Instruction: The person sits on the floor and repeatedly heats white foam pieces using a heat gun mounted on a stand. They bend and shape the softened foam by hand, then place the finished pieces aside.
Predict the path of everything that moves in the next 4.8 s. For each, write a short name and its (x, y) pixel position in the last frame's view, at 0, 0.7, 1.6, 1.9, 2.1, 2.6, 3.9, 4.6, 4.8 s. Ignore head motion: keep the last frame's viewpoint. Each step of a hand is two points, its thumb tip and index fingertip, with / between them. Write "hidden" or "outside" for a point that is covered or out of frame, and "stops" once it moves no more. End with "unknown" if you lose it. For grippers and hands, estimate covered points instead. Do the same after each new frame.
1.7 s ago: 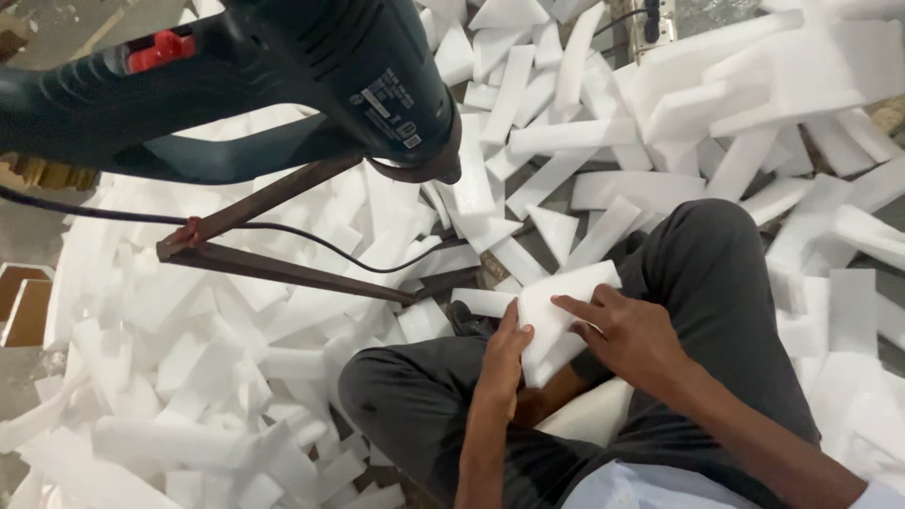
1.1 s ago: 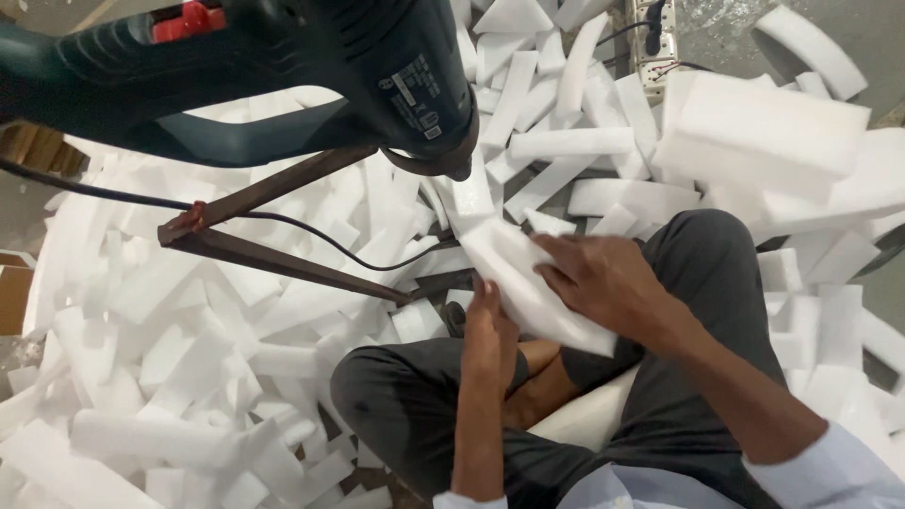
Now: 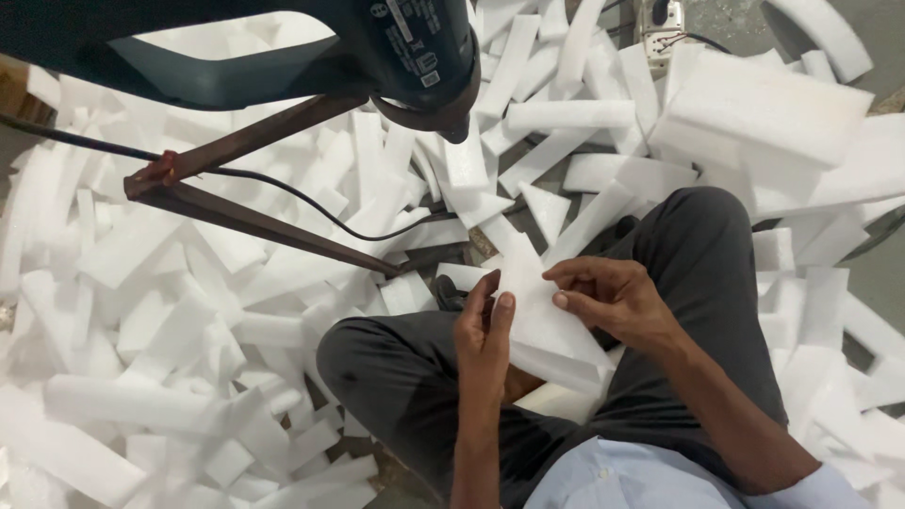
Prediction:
folded white foam corner piece: (544, 318) (544, 307) (540, 307) (539, 295) (536, 271) (496, 151) (550, 300) (523, 212) (515, 195)
left hand: (507, 293)/(504, 272) (511, 322)/(492, 288) (510, 337)/(494, 291) (454, 335)/(484, 278) (439, 315)/(477, 254) (384, 158)/(439, 106) (516, 294)/(521, 271) (516, 220)/(491, 196) (508, 196)/(484, 171)
right hand: (560, 297)/(550, 277) (555, 328)/(556, 318) (555, 344)/(537, 296) (552, 330)/(540, 281) (549, 306)/(537, 256) (504, 149)/(495, 109) (578, 306)/(564, 266) (555, 218)/(549, 175) (549, 197)/(544, 153)

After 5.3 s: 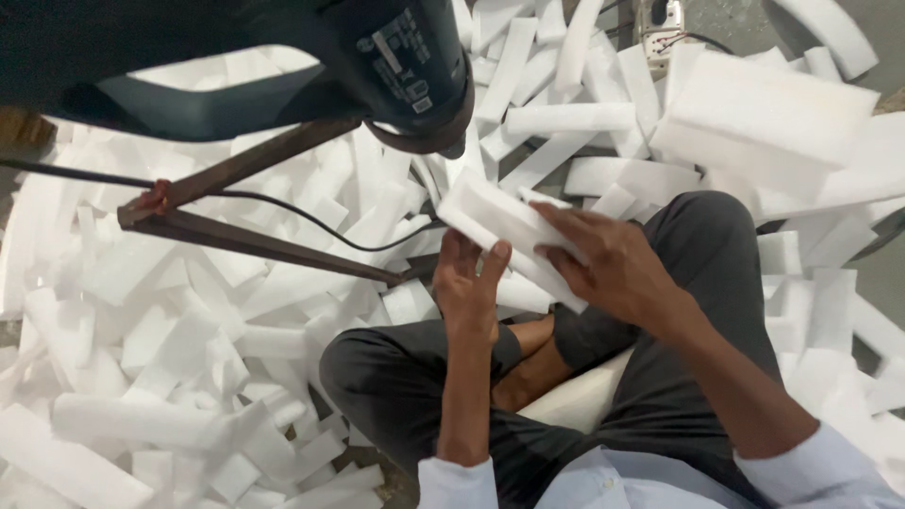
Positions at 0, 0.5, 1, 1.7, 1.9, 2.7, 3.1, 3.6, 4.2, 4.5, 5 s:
folded white foam corner piece: (512, 238) (551, 333) (535, 208) (643, 366) hidden hidden hidden hidden hidden hidden hidden
curved white foam strip: hidden hidden hidden hidden hidden (893, 305) (809, 311) (515, 334) (551, 338) (547, 335) (554, 301)
white foam strip with two triangular flaps: hidden hidden hidden hidden hidden hidden outside outside (880, 390) (903, 294) (643, 258)
left hand: (506, 247)/(470, 217) (530, 345)/(504, 311) (468, 305)/(476, 283) (444, 299)/(461, 297) (442, 299)/(454, 297) (454, 298)/(464, 303) (495, 318)/(516, 320) (484, 330)/(514, 324) (517, 325)/(540, 321) (522, 328)/(525, 315) (555, 332)/(540, 306)
right hand: (543, 255)/(538, 202) (590, 374)/(578, 308) (582, 264)/(587, 194) (641, 330)/(636, 308) (741, 70)/(737, 37) (893, 310)/outside (798, 356)/(826, 330) (767, 340)/(798, 330) (830, 383)/(887, 370) (895, 292)/(871, 272) (677, 298)/(650, 277)

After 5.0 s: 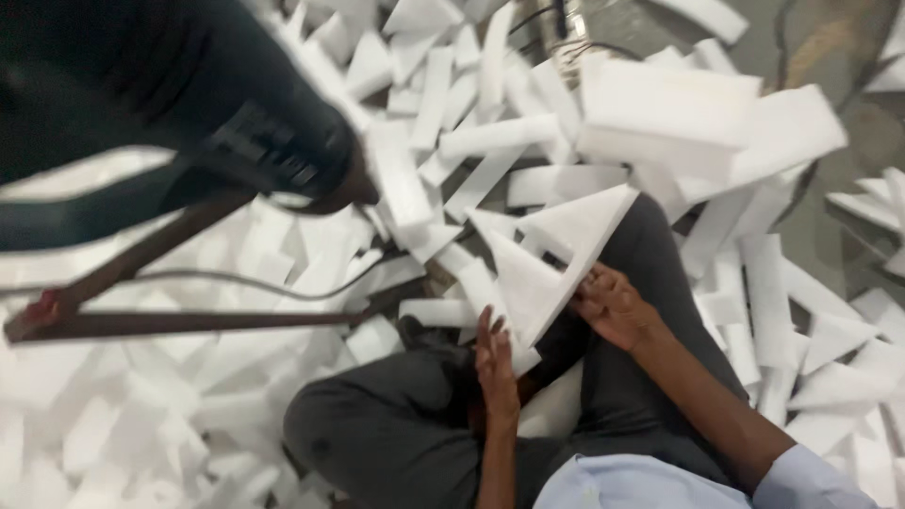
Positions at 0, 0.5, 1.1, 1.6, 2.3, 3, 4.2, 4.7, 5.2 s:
curved white foam strip: (491, 307) (468, 314) stops
white foam strip with two triangular flaps: (556, 257) (531, 286) (478, 327) (485, 318) (491, 327) (492, 314) (464, 333) (461, 332) (456, 330)
left hand: (501, 335)/(486, 311) (486, 335)/(484, 318) (419, 330)/(427, 324) (470, 326)/(471, 306) (484, 327)/(473, 302) (485, 331)/(475, 302) (484, 343)/(451, 308) (490, 354)/(446, 313) (445, 356)/(436, 306)
right hand: (608, 286)/(584, 268) (555, 314)/(545, 286) (588, 392)/(526, 327) (531, 333)/(531, 330) (560, 264)/(547, 257) (522, 264)/(515, 251) (494, 318)/(490, 302) (492, 322)/(488, 307) (491, 310)/(486, 293)

